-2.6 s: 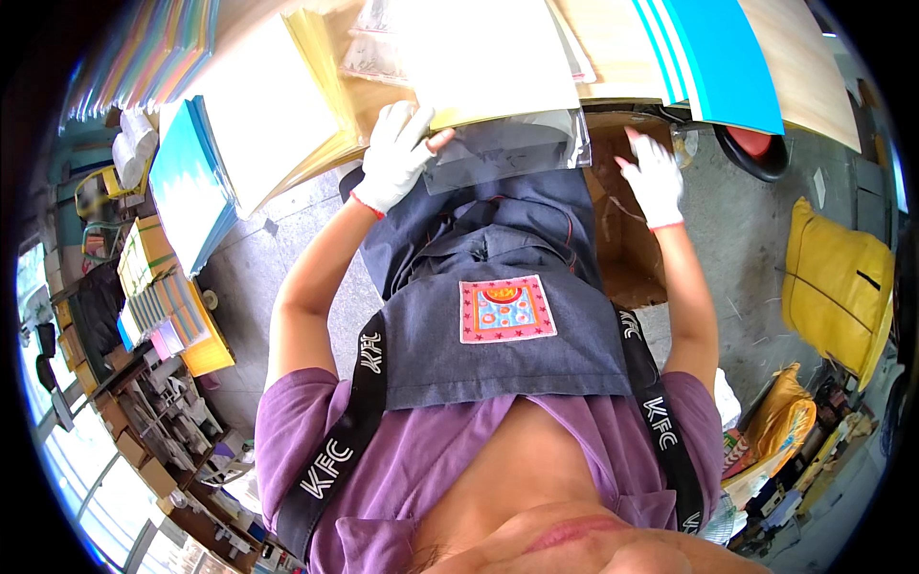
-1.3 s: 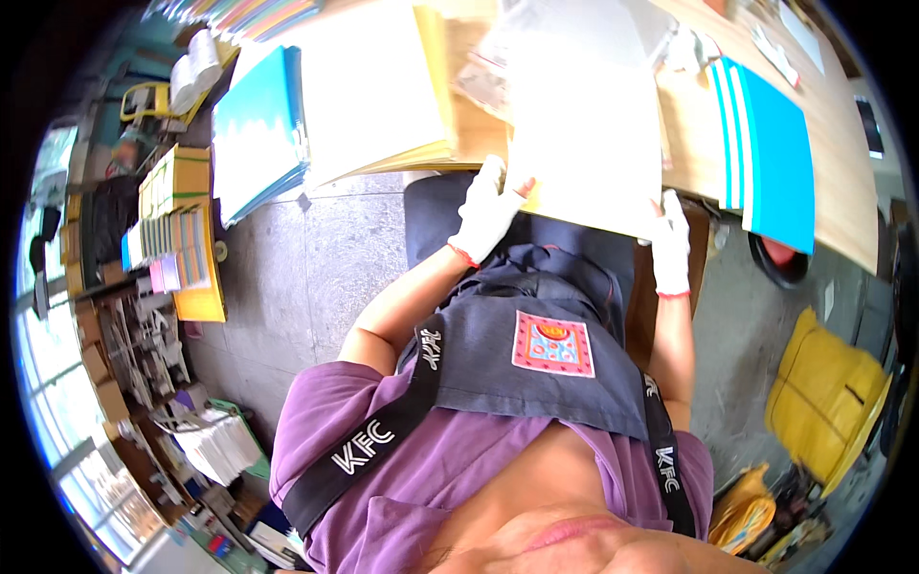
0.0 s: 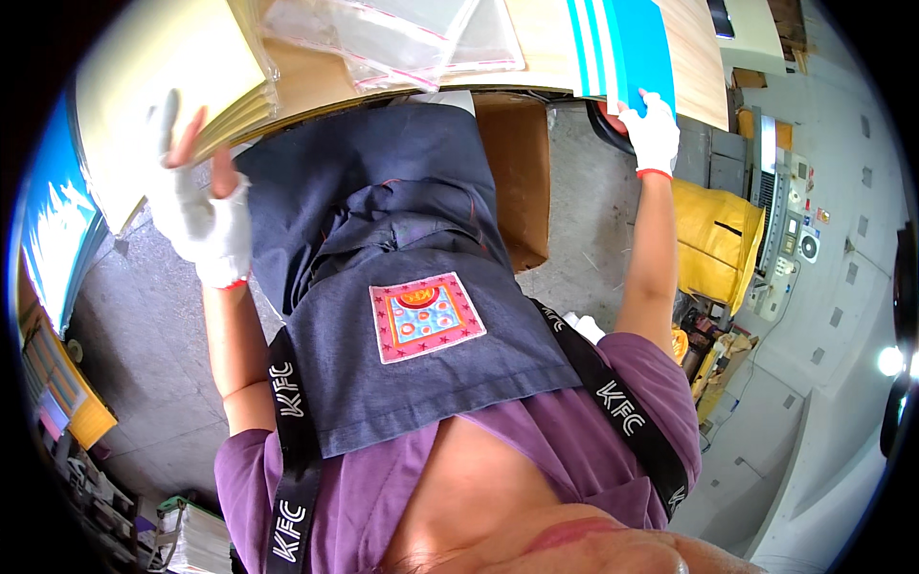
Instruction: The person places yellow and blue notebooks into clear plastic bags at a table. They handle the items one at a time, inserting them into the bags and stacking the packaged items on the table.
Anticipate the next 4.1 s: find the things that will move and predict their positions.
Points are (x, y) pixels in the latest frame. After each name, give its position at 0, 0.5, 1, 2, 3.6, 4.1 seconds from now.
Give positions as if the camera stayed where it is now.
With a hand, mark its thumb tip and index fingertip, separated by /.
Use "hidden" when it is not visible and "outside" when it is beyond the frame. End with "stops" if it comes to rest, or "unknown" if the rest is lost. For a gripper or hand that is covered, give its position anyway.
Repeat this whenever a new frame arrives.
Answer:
blue notebook: (643, 50) (642, 45) (644, 56) (648, 72) (663, 87) (664, 96)
left hand: (216, 137)/(192, 103) (390, 187)/(408, 164) (474, 174)/(484, 157) (510, 185)/(524, 172) (663, 72)/(660, 65) (661, 65)/(664, 59)
right hand: (621, 104)/(643, 91) (629, 105)/(643, 92) (634, 105)/(641, 88) (624, 111)/(633, 98) (645, 107)/(654, 93) (621, 115)/(627, 102)

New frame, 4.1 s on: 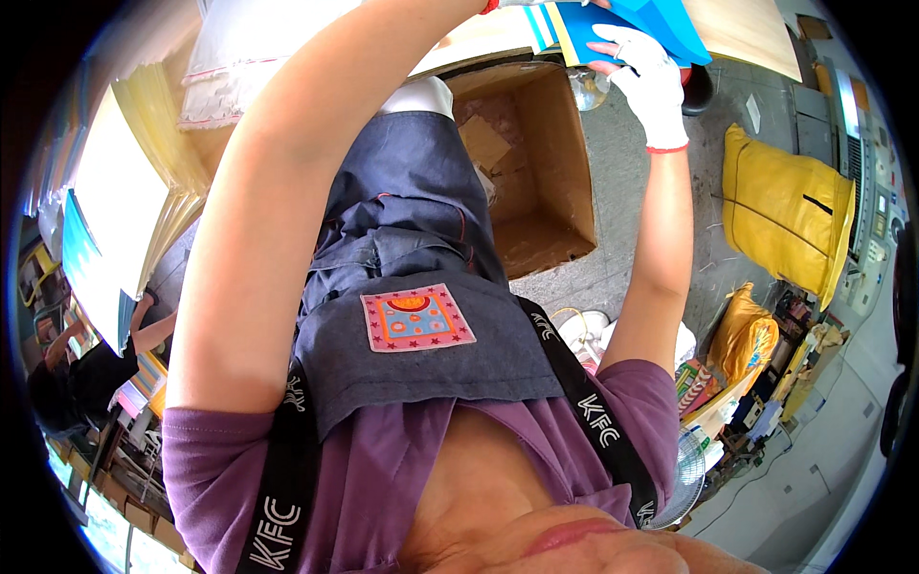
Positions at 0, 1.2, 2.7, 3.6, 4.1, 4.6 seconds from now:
blue notebook: (653, 22) (640, 2) (430, 113) (405, 58) (365, 92) (313, 28)
clear plastic bag: hidden (277, 19) outside (198, 38) (266, 23) (311, 53)
left hand: outside (613, 1)/outside (288, 41)/(289, 33) (288, 85)/(275, 54) (355, 140)/(367, 135) (353, 167)/(361, 162)
right hand: (600, 64)/(599, 43) (629, 43)/(645, 25) (579, 147)/(551, 108) (494, 120)/(479, 104) (433, 156)/(432, 136) (369, 139)/(350, 117)

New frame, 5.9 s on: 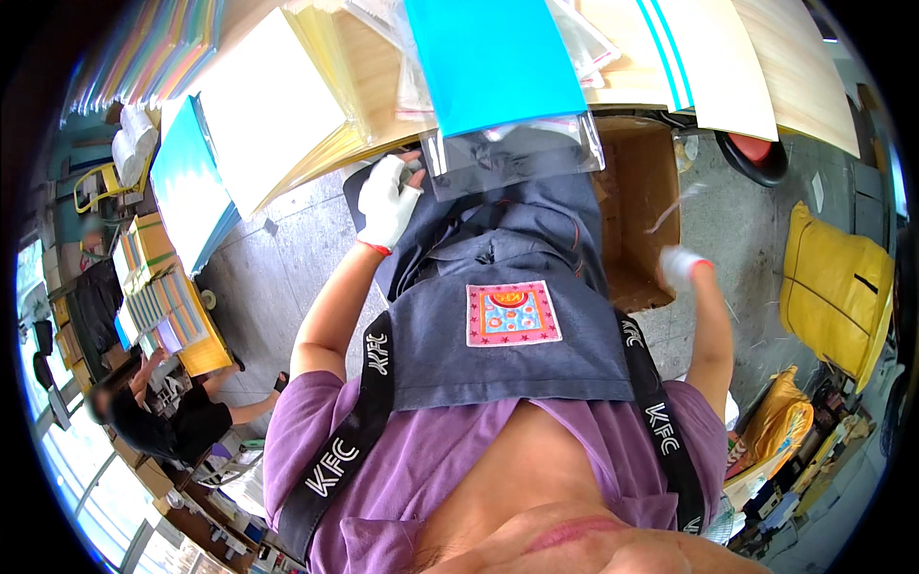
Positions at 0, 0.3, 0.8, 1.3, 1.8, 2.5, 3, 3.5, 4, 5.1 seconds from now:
blue notebook: (495, 60) (486, 53) (490, 92) (489, 91) (430, 62) (178, 201) (178, 192) stops
yellow notebook: (718, 60) (718, 60) (718, 60) (718, 60) (718, 60) (718, 60) (714, 50) (719, 37) (615, 122) (542, 84)
clear plastic bag: (500, 86) (495, 75) (491, 91) (489, 91) (424, 64) (177, 203) (178, 192) stops
clear plastic bag: hidden hidden hidden hidden hidden (443, 46) (443, 46) (468, 30) (454, 7) (429, 6)
left hand: (422, 172)/(423, 159) (451, 159)/(467, 143) (416, 155)/(425, 173) (423, 149)/(434, 161) (354, 148)/(363, 130) (179, 262)/(185, 253) (226, 282)/(224, 280) (496, 110)/(487, 87) (436, 68)/(439, 55) (469, 91)/(429, 66)
right hand: (669, 243)/(667, 234) (591, 131)/(583, 99) (578, 141)/(582, 147) (596, 119)/(576, 137) (546, 84)/(536, 69) (232, 204)/(229, 195) (708, 131)/(709, 125) (765, 95)/(759, 87) (727, 159)/(702, 137) (626, 142)/(605, 128)

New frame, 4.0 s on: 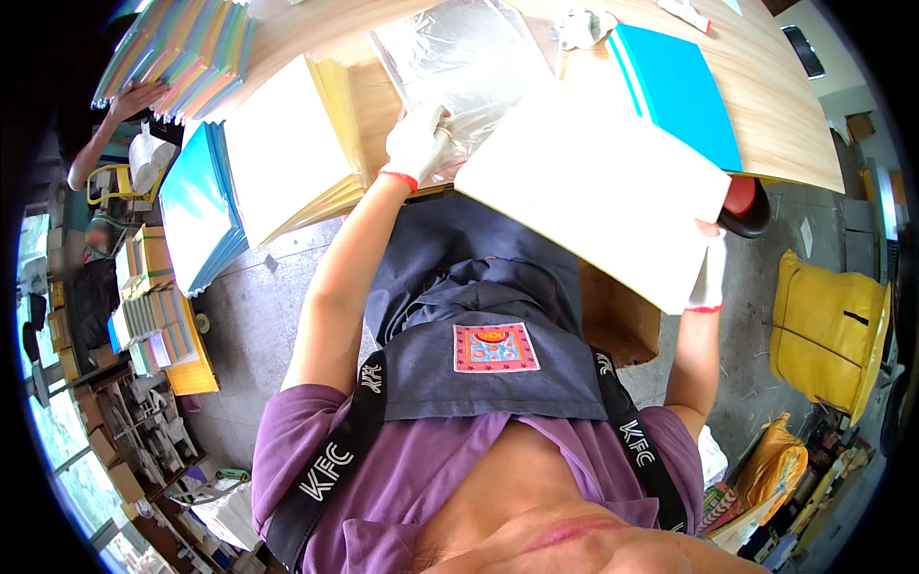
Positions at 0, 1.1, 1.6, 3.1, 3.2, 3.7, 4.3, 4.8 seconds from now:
yellow notebook: (596, 187) (534, 151) (527, 166) (493, 125) (493, 125) (493, 125) (488, 141) (490, 151)
clear plastic bag: (462, 72) (439, 72) (473, 86) (494, 147) (495, 149) (496, 149) (488, 141) (490, 151)
left hand: (441, 129)/(445, 117) (468, 154)/(435, 128) (504, 218)/(514, 215) (434, 226)/(441, 235) (434, 227)/(442, 235) (419, 216)/(426, 200) (432, 237)/(432, 224) (418, 199)/(429, 208)
right hand: (698, 216)/(678, 198) (607, 205)/(589, 192) (569, 227)/(559, 218) (443, 235)/(450, 227) (445, 238)/(450, 231) (639, 283)/(644, 276) (566, 209)/(564, 205) (580, 186)/(568, 201)

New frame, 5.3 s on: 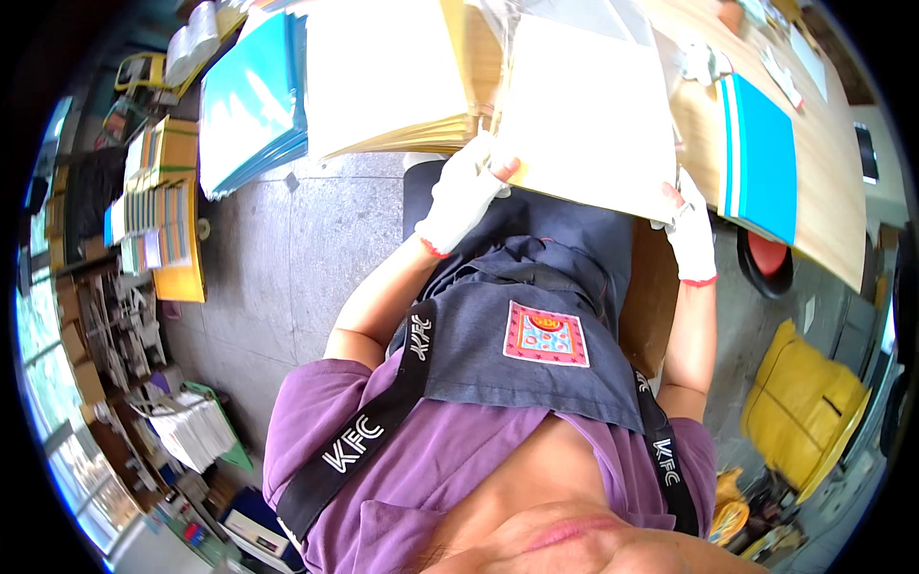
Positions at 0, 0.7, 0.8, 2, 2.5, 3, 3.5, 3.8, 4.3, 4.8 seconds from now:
yellow notebook: (589, 118) (399, 53) stops
blue notebook: (765, 158) (765, 158) (765, 158) (772, 166) (771, 168) (770, 169) (773, 161) (781, 162) (770, 157) (754, 182)
clear plastic bag: (589, 118) (399, 53) stops
clear plastic bag: hidden (576, 145) (576, 145) (576, 145) (576, 145) (576, 145) (576, 145) (576, 145) (576, 145) (624, 81)
left hand: (516, 157)/(505, 163) (404, 118)/(391, 90) (404, 116)/(389, 89) (540, 228)/(557, 211) (548, 229)/(561, 216) (557, 232)/(566, 222) (713, 214)/(711, 213) (754, 172)/(755, 200) (738, 210)/(732, 204) (549, 129)/(562, 118)
right hand: (659, 181)/(654, 164) (651, 143)/(650, 128) (690, 160)/(695, 147) (756, 212)/(765, 219) (758, 211)/(766, 217) (757, 211)/(767, 215) (758, 209)/(768, 212) (765, 208)/(775, 214) (796, 217)/(778, 203) (785, 249)/(782, 227)

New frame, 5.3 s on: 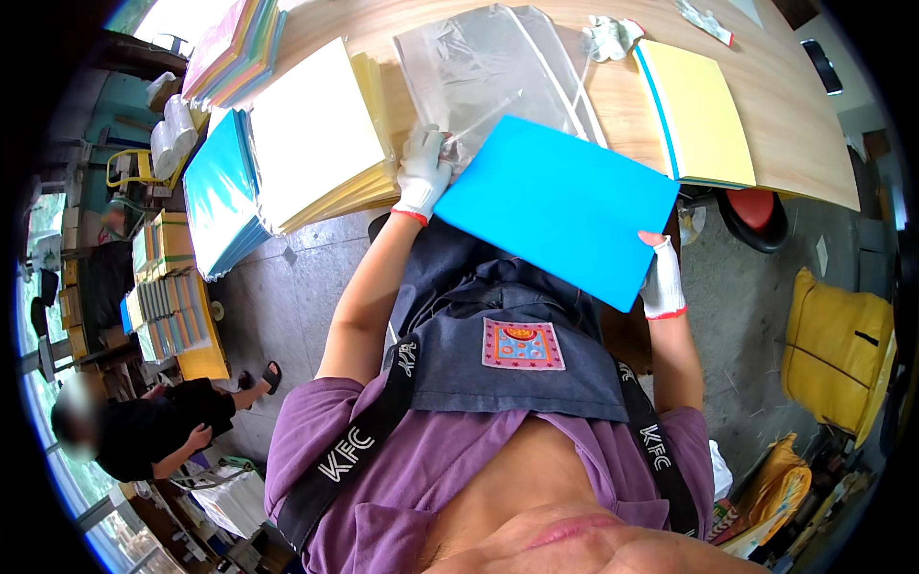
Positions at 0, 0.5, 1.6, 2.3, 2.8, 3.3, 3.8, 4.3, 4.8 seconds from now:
blue notebook: (560, 205) (571, 175) (520, 142) (508, 135) (508, 135) (509, 131) (509, 159) (510, 157) (463, 125)
clear plastic bag: (481, 79) (471, 74) (516, 136) (508, 155) (506, 158) (515, 152) (510, 158) (506, 156) (387, 143)
left hand: (437, 153)/(445, 136) (464, 149)/(480, 130) (510, 244)/(518, 241) (458, 227)/(463, 235) (449, 235)/(455, 242) (464, 217)/(473, 204) (445, 222)/(451, 231) (448, 203)/(460, 214) (422, 198)/(422, 179)
right hand: (645, 227)/(630, 220) (624, 227)/(615, 216) (541, 208)/(533, 207) (476, 235)/(479, 229) (643, 247)/(640, 243) (594, 192)/(586, 168) (586, 209)/(590, 213) (594, 184)/(586, 204) (575, 158)/(571, 141)

